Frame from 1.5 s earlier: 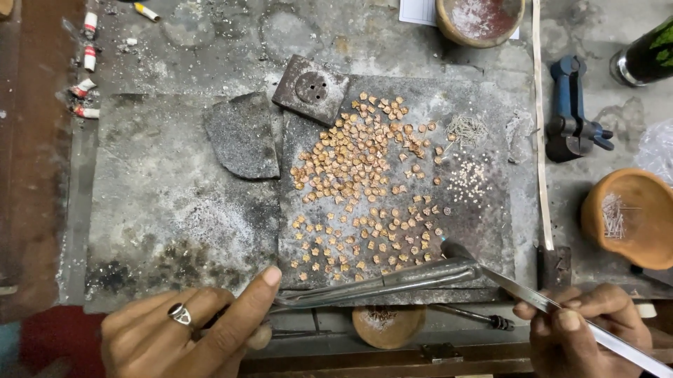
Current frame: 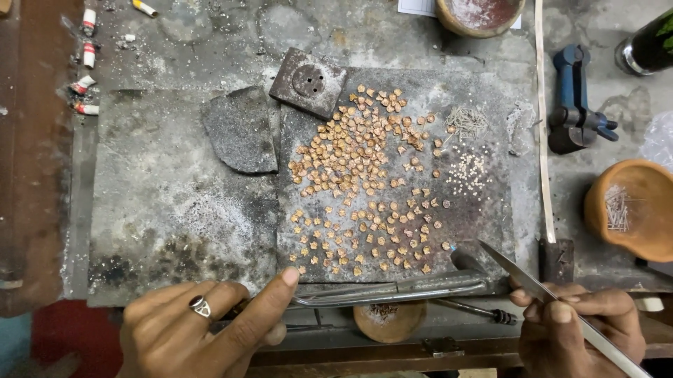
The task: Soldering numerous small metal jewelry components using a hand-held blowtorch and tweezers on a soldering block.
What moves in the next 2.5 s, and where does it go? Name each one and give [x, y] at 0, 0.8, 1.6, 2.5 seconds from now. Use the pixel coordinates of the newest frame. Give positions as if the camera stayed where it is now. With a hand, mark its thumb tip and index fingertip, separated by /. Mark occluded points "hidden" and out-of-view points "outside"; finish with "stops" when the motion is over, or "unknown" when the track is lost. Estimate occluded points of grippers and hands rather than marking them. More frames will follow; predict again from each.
left hand: [287, 313]/[290, 278] [292, 311]/[293, 279] [290, 305]/[291, 278] [294, 300]/[294, 278]

